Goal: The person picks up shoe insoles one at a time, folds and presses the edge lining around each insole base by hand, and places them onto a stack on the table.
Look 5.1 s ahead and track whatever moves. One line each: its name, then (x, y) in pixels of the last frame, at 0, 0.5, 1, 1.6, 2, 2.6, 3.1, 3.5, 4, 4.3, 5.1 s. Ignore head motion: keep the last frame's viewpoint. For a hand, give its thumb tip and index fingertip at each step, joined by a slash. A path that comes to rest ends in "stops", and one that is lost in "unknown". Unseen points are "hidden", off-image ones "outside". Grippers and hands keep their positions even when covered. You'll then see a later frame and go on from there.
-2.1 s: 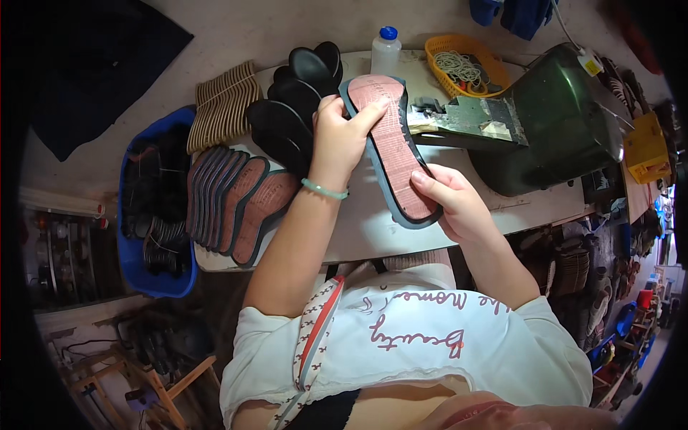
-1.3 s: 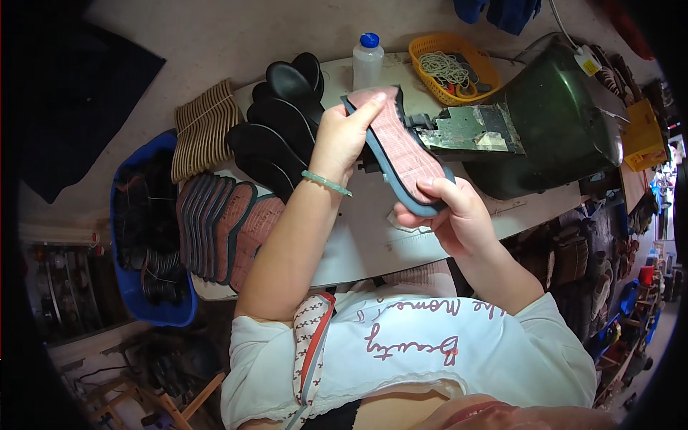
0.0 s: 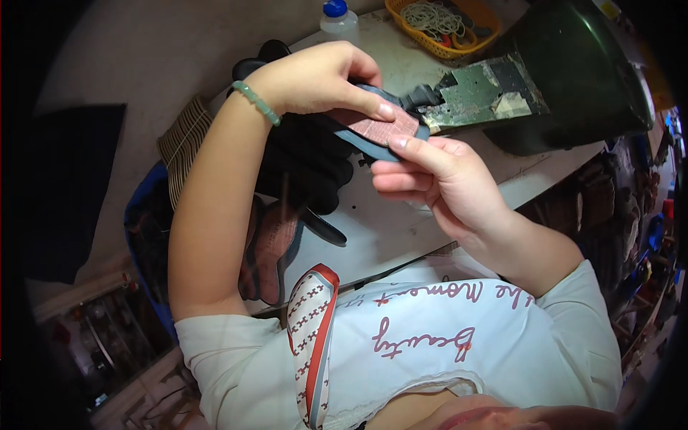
pink insole with black lining: (349, 118) (336, 157) (422, 207) (410, 176) (407, 168) (392, 140) (372, 131) (367, 133) (344, 121) (324, 143) (411, 185)
left hand: (386, 118)/(366, 107) (388, 116)/(368, 129) (403, 128)/(377, 164) (370, 99)/(361, 129) (365, 84)/(350, 116) (354, 75)/(339, 86) (346, 52)/(296, 46) (386, 128)/(384, 106) (368, 106)/(359, 98) (368, 120)/(350, 123) (383, 132)/(381, 165)
right hand: (402, 137)/(388, 151) (417, 125)/(426, 147) (428, 139)/(427, 158) (427, 148)/(409, 160) (431, 159)/(408, 163) (423, 163)/(405, 165) (417, 158)/(399, 158) (417, 161)/(397, 164) (396, 145)/(378, 152) (407, 137)/(391, 148) (439, 190)/(424, 209)

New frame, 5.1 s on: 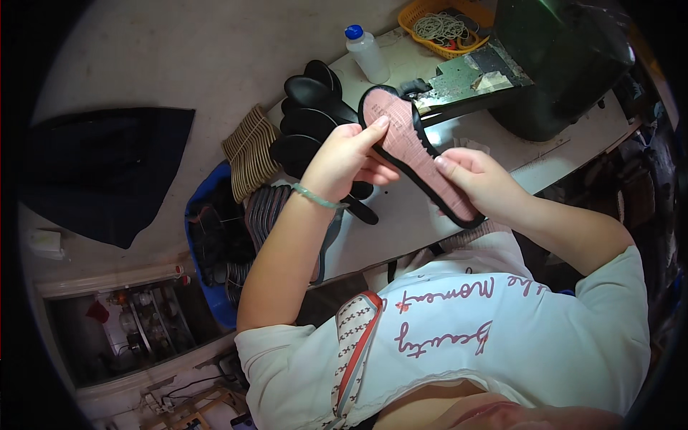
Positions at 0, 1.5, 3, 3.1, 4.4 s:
pink insole with black lining: (416, 158) (323, 152) (333, 165) stops
pink insole with black lining: hidden (303, 233) (386, 224) (386, 225) (383, 240)
left hand: (387, 117)/(392, 145) (334, 237)/(299, 228) (400, 201)/(406, 184) (400, 201)/(405, 184) (400, 209)/(403, 180)
right hand: (439, 160)/(430, 179) (338, 210)/(332, 160) (431, 209)/(420, 191) (430, 208)/(419, 194) (427, 235)/(417, 199)

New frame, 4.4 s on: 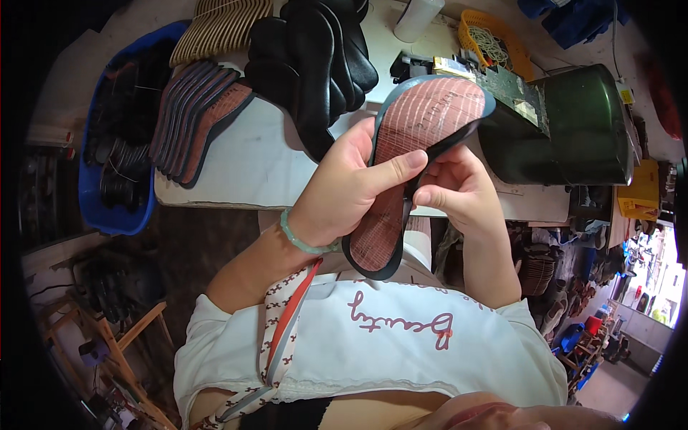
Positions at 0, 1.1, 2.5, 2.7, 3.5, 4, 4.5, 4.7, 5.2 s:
pink insole with black lining: (400, 172) (400, 146) (363, 183) (345, 192) (360, 198) (365, 176) (376, 167) (379, 169) (348, 161)
left hand: (420, 151)/(425, 126) (407, 133)/(401, 115) (383, 143)/(375, 127) (358, 131)/(366, 129) (385, 156)/(392, 130) (401, 205)/(380, 109) (403, 213)/(375, 105) (401, 217)/(375, 114) (371, 154)/(341, 92)
right hand: (418, 197)/(421, 154) (402, 182)/(429, 141) (375, 212)/(392, 195) (401, 197)/(401, 193) (392, 194)/(385, 171) (421, 166)/(405, 170) (450, 159)/(425, 156) (424, 180)/(411, 141) (368, 201)/(367, 184)

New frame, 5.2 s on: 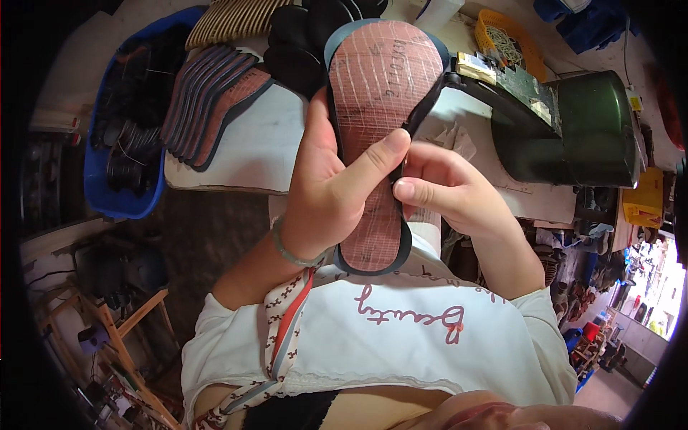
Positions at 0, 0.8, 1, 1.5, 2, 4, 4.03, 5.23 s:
pink insole with black lining: (378, 145) (435, 94) (450, 78) (467, 73) (459, 54) (448, 115) (452, 117) (455, 82)
left hand: (404, 138)/(373, 78) (421, 43)/(423, 38) (444, 34)/(440, 26) (463, 36)/(459, 38) (449, 35)/(457, 6) (468, 71)/(449, 77) (472, 70)/(452, 77) (448, 29)/(421, 32)
right hand: (396, 185)/(393, 170) (449, 136)/(429, 127) (473, 108)/(451, 103) (495, 95)/(468, 93) (476, 81)/(457, 77) (480, 85)/(464, 97) (477, 92)/(460, 103) (483, 110)/(461, 108)

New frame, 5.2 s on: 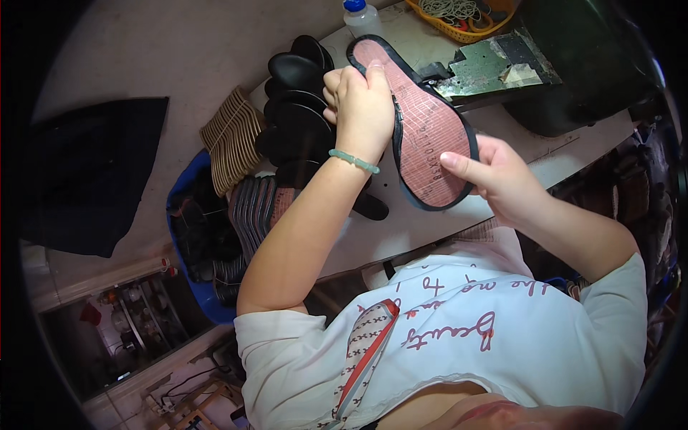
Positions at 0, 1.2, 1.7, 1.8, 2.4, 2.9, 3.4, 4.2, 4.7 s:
pink insole with black lining: (417, 120) (379, 106) (355, 112) (351, 120) (402, 155) (423, 150) (424, 140) (319, 175) (320, 146)
left hand: (377, 66)/(364, 80) (390, 93)/(395, 75) (391, 100)/(383, 92) (390, 103)/(379, 97) (402, 98)/(391, 123) (388, 99)/(383, 140) (387, 88)/(362, 134) (262, 203)/(275, 190) (264, 262)/(265, 274)
right hand: (449, 148)/(434, 151) (422, 102)/(406, 119) (428, 101)/(419, 120) (429, 98)/(417, 119) (426, 121)/(419, 143) (443, 152)/(433, 164) (479, 159)/(466, 187) (358, 212)/(341, 182) (375, 258)/(358, 218)

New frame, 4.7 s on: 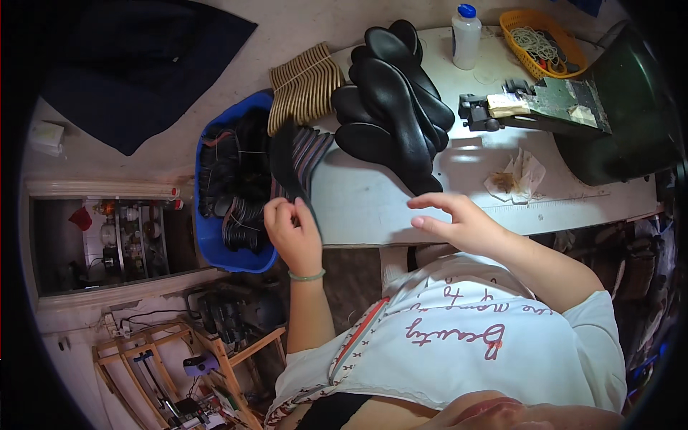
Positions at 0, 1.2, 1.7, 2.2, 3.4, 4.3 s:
pink insole with black lining: (290, 172) (494, 154) (484, 166) (484, 162) (490, 115) (488, 89)
left hand: (302, 202)/(298, 214) (476, 151)/(471, 139) (497, 177)/(478, 125) (492, 174)/(473, 131) (472, 71)/(472, 68) (491, 86)/(497, 53)
right hand: (419, 230)/(411, 191) (505, 190)/(496, 159) (507, 182)/(498, 163) (500, 198)/(490, 181) (514, 138)/(499, 143) (511, 111)/(493, 110)

